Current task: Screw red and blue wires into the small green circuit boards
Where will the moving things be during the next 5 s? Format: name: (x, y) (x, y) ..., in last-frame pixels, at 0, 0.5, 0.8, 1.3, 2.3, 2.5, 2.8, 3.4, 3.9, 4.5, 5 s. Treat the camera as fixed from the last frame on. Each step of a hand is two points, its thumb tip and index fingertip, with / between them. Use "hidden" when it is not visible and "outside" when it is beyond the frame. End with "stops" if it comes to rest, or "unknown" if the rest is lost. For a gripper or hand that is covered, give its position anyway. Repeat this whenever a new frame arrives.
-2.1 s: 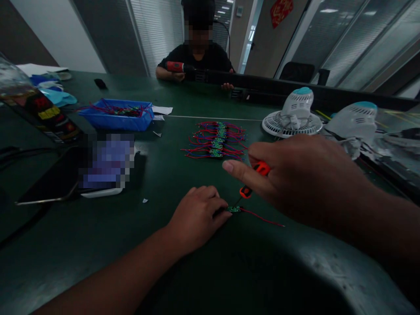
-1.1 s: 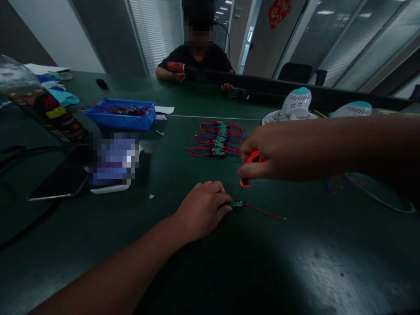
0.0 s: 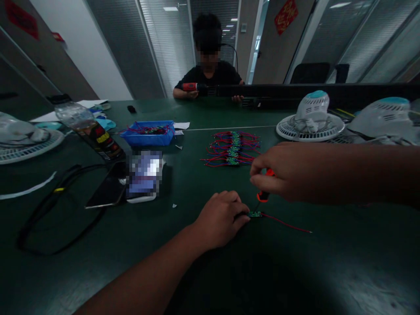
right hand: (255, 181)/(265, 190) (257, 182)/(259, 178) (260, 186)/(259, 176) (251, 175)/(262, 185) (259, 191)/(258, 178) (249, 173)/(263, 183) (259, 179)/(256, 175) (259, 184)/(251, 167) (251, 172)/(258, 178) (255, 180)/(250, 164) (256, 188)/(255, 174)

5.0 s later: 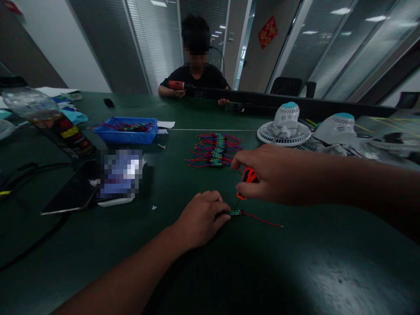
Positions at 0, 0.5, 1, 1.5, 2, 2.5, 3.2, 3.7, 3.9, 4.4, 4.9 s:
right hand: (235, 187)/(235, 174) (236, 173)/(231, 166) (237, 186)/(232, 171) (232, 176)/(235, 177) (237, 183)/(230, 166) (232, 172)/(235, 170) (237, 186)/(232, 168) (236, 174)/(238, 174) (237, 178)/(234, 169) (240, 184)/(233, 164) (232, 175)/(239, 181)

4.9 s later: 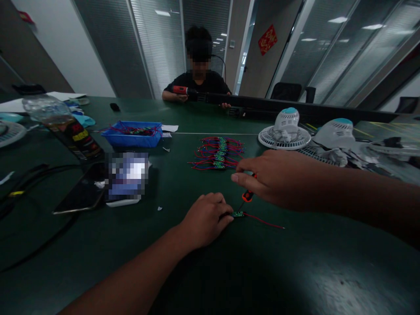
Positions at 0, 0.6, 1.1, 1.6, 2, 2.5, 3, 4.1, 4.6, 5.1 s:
right hand: (236, 177)/(242, 183) (243, 185)/(235, 171) (239, 191)/(236, 176) (240, 178)/(235, 164) (241, 184)/(236, 164) (239, 189)/(235, 169) (242, 179)/(237, 168) (236, 180)/(240, 180) (243, 185)/(234, 168) (235, 188)/(241, 183)

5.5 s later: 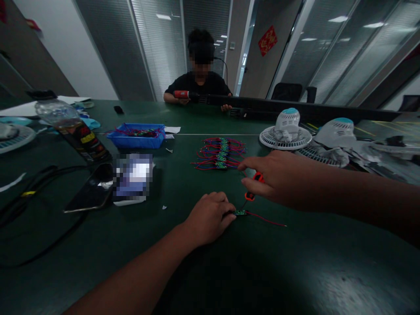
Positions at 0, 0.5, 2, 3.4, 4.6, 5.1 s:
orange and black screwdriver: (252, 192) (252, 190) hidden (264, 196) (240, 206) (280, 177)

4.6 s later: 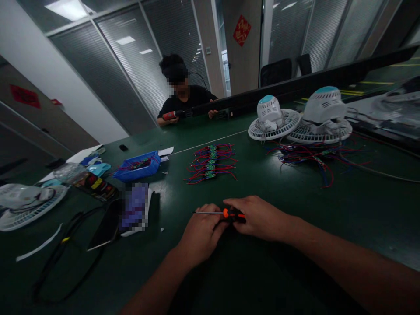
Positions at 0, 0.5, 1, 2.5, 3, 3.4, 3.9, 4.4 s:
orange and black screwdriver: (228, 214) (258, 175) (258, 175) (273, 162) (270, 164) (272, 163) (333, 144) (328, 136)
small green circuit board with red and blue wires: (229, 221) (227, 220) (225, 216) (213, 175) stops
left hand: (226, 223)/(228, 225) (224, 225)/(227, 222) (223, 218)/(225, 217) (210, 179)/(207, 178) (211, 173)/(207, 173) (231, 205)/(228, 206) (237, 219)/(239, 217) (237, 220)/(240, 216)
right hand: (237, 225)/(221, 207) (251, 181)/(248, 182) (252, 182)/(251, 184) (266, 169)/(263, 174) (266, 170)/(264, 175) (263, 166)/(264, 176) (327, 149)/(326, 145) (316, 144)/(320, 142)

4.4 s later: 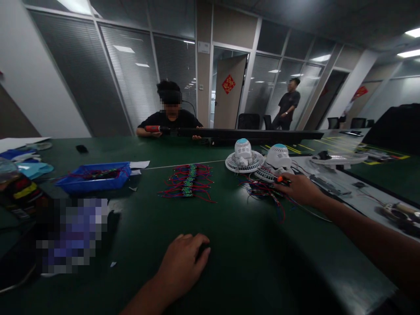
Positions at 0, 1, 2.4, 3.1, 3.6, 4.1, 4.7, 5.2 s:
orange and black screwdriver: (280, 179) (212, 230) (212, 239) (217, 243) (216, 241) (215, 232) stops
small green circuit board with red and blue wires: (272, 189) (171, 226) (177, 230) (181, 235) stops
left hand: (207, 249)/(209, 246) (172, 211)/(176, 226) (177, 214)/(183, 229) (181, 218)/(184, 236) (179, 217)/(184, 235) (180, 213)/(184, 233) stops
right hand: (273, 184)/(276, 183) (215, 238)/(207, 234) (212, 242)/(204, 247) (215, 238)/(229, 271) (213, 243)/(217, 258) (222, 224)/(214, 226) (216, 234)/(223, 250) (217, 231)/(219, 244)

